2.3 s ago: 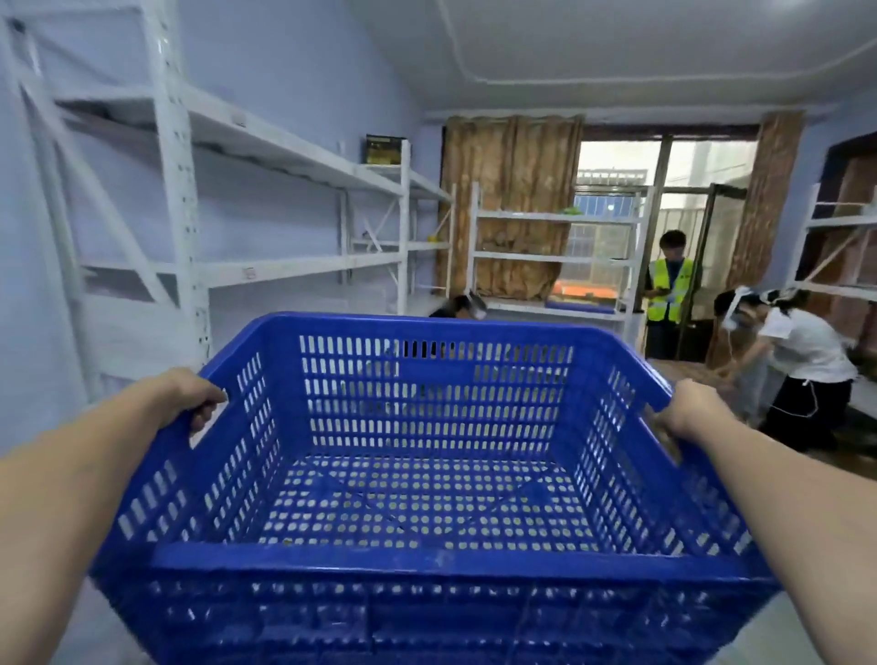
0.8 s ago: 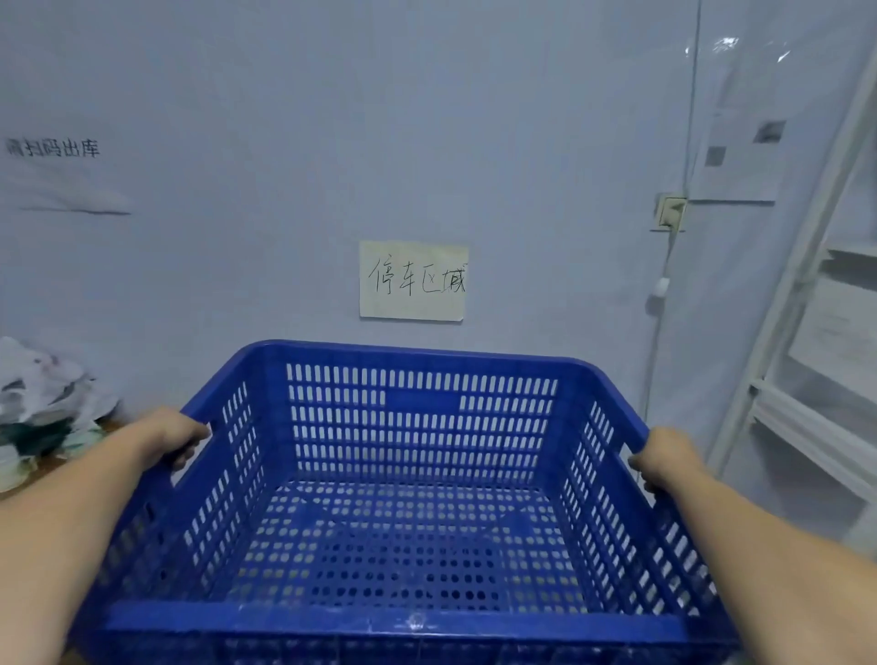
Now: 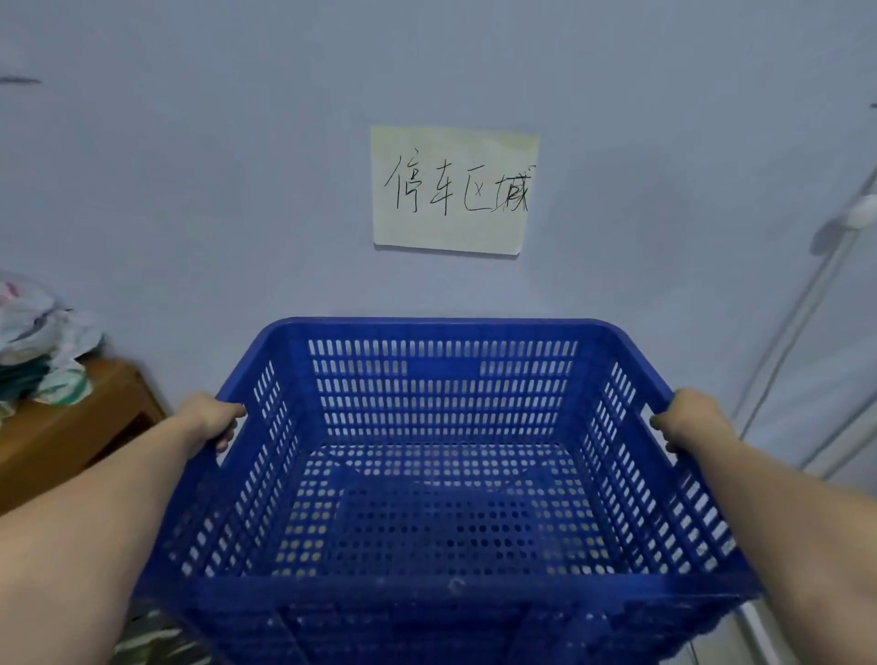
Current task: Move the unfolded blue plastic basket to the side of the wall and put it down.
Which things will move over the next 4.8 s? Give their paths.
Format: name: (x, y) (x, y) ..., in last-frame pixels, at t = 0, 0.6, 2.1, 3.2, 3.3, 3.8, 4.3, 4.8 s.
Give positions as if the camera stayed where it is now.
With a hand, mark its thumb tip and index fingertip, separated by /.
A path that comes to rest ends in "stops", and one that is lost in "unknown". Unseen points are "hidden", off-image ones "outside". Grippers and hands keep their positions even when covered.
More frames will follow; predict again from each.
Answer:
blue perforated plastic basket: (441, 487) (433, 522) (432, 565) (431, 557) (432, 557) (605, 621) stops
left hand: (235, 417)/(227, 430) (298, 436)/(291, 443) (312, 487)/(303, 486) (320, 488)/(309, 481) (318, 495)/(306, 488) (398, 412)/(396, 395) (563, 308)/(574, 277) (830, 436)/(871, 372)
right hand: (658, 418)/(666, 416) (581, 472)/(592, 482) (562, 525)/(567, 520) (562, 521)/(566, 516) (560, 523)/(572, 521) (546, 436)/(551, 434) (683, 354)/(718, 344) outside

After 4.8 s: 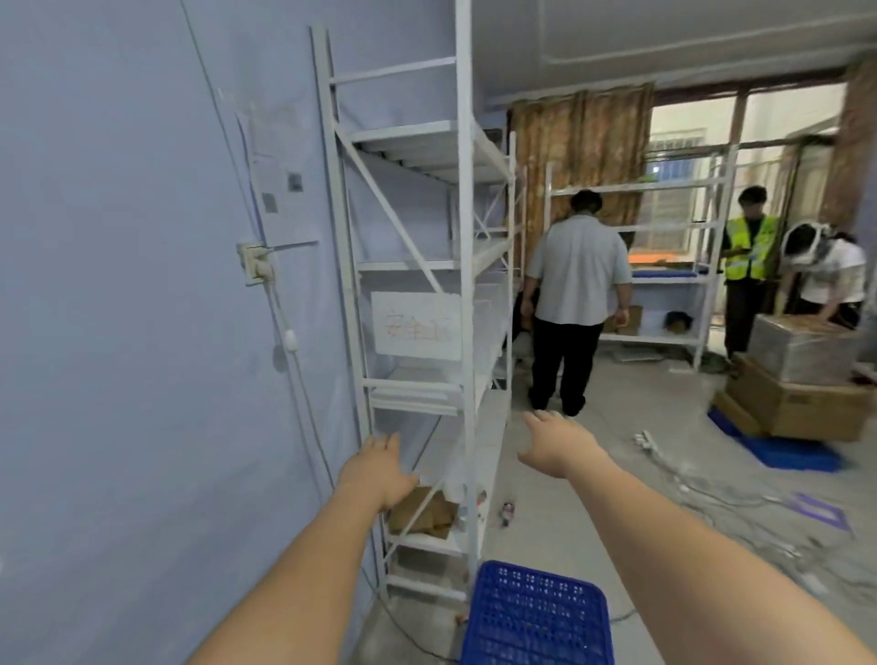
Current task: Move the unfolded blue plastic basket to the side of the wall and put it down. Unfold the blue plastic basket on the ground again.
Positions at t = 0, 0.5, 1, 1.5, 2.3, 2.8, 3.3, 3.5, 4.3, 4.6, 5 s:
blue perforated plastic basket: (539, 620) (539, 620) (539, 620) (539, 620) (539, 620) (559, 607) (550, 601) (551, 602) (570, 567) (574, 579) (566, 593)
left hand: (420, 468)/(396, 425) (582, 435)/(557, 401) (588, 433)/(568, 407) (552, 510)/(536, 491) outside outside outside outside outside outside outside
right hand: (517, 447)/(527, 414) (656, 427)/(662, 399) (654, 426)/(662, 413) (602, 522)/(610, 510) outside outside outside outside outside outside outside

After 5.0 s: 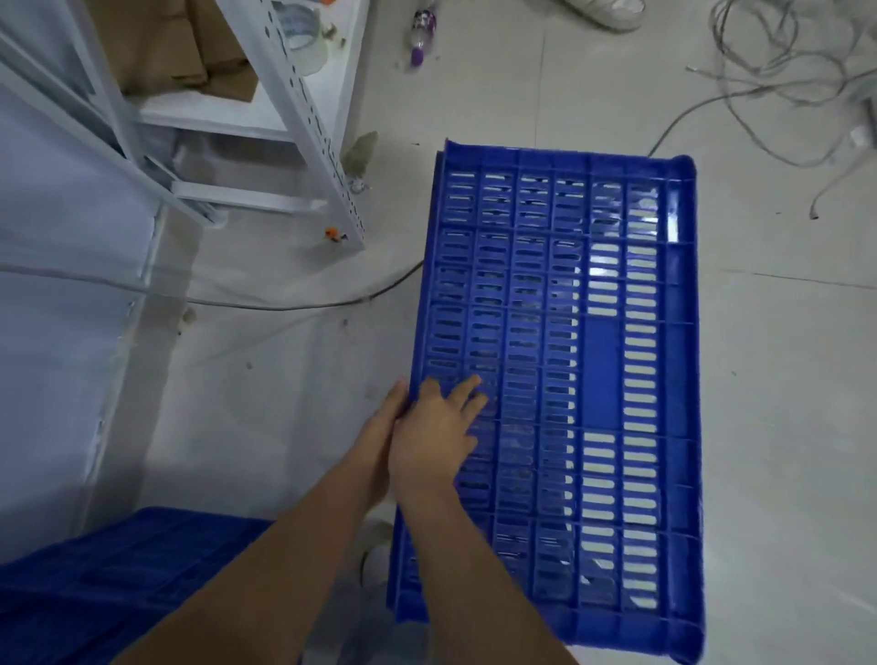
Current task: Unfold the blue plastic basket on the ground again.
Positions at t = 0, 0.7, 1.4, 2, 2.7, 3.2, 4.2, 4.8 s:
blue perforated plastic basket: (551, 391) (617, 401) (640, 431) (668, 418) (643, 424) (634, 422) (646, 448) (619, 381)
left hand: (410, 384)/(442, 402) (479, 398)/(418, 340) (435, 396)/(387, 334) (540, 392)/(508, 384) (384, 454)/(371, 422) (379, 399)/(358, 390) (413, 502)/(412, 524) (529, 500)/(554, 535)
right hand: (424, 398)/(427, 388) (670, 407)/(691, 425) (631, 444)/(623, 446) (533, 458)/(547, 473) (666, 433)/(690, 425) (666, 473)/(667, 462) (648, 357)/(647, 336) (623, 399)/(626, 363)

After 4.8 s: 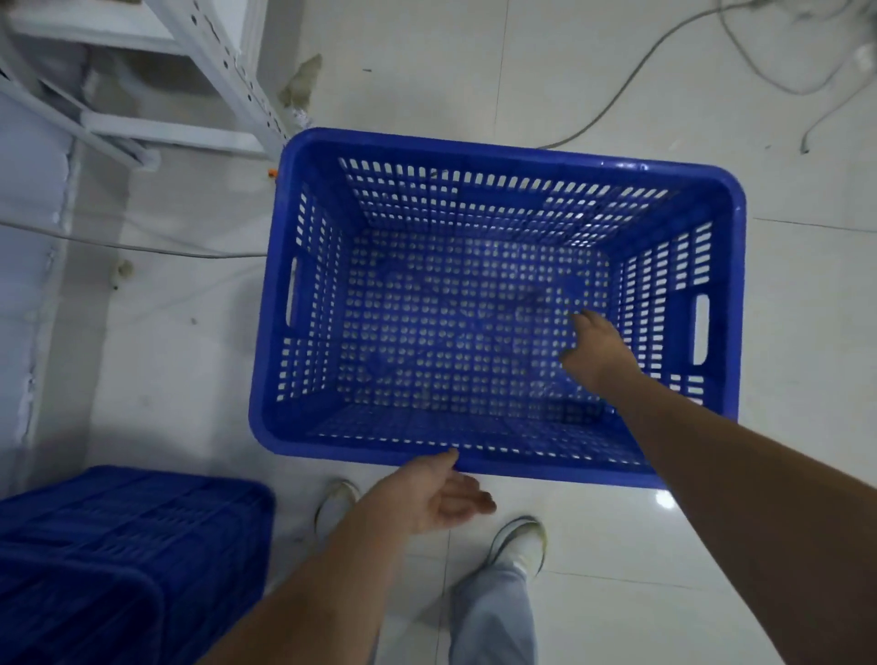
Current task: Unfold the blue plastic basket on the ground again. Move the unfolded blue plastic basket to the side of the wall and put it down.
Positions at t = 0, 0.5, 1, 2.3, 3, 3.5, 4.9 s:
left hand: (456, 454)/(477, 489) (306, 326)/(262, 314) (299, 312)/(293, 323) unknown
right hand: (566, 347)/(574, 309) (678, 389)/(730, 364) (695, 363)/(717, 365) unknown

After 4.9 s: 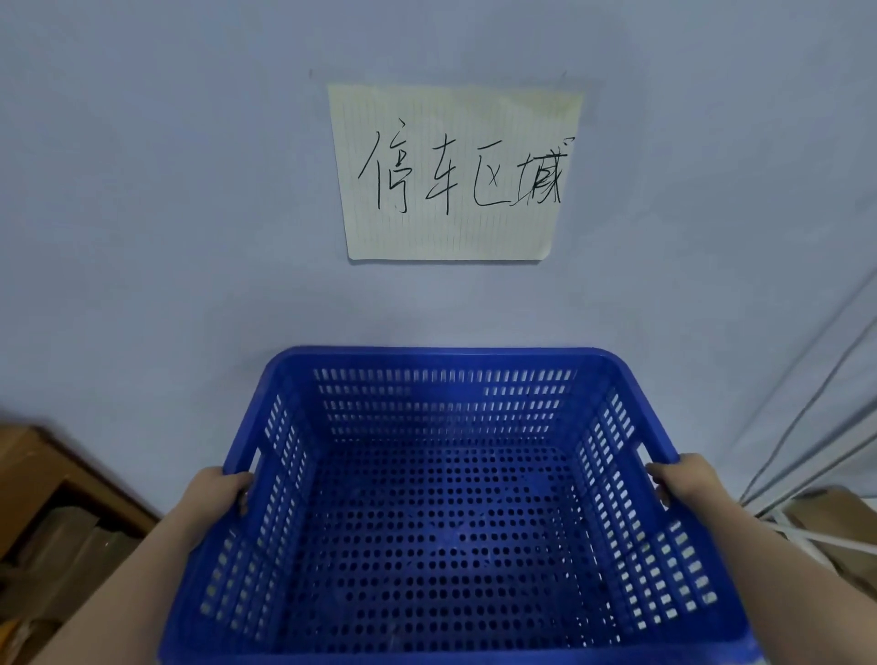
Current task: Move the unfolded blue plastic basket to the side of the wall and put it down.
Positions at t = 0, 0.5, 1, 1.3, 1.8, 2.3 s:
left hand: (248, 485)/(243, 503) (250, 501)/(244, 525) (254, 482)/(248, 502) (258, 475)/(253, 502) (253, 478)/(250, 511) (244, 486)/(231, 491)
right hand: (653, 477)/(661, 496) (660, 482)/(667, 499) (655, 474)/(662, 493) (657, 476)/(664, 489) (657, 477)/(662, 489) (662, 480)/(675, 483)

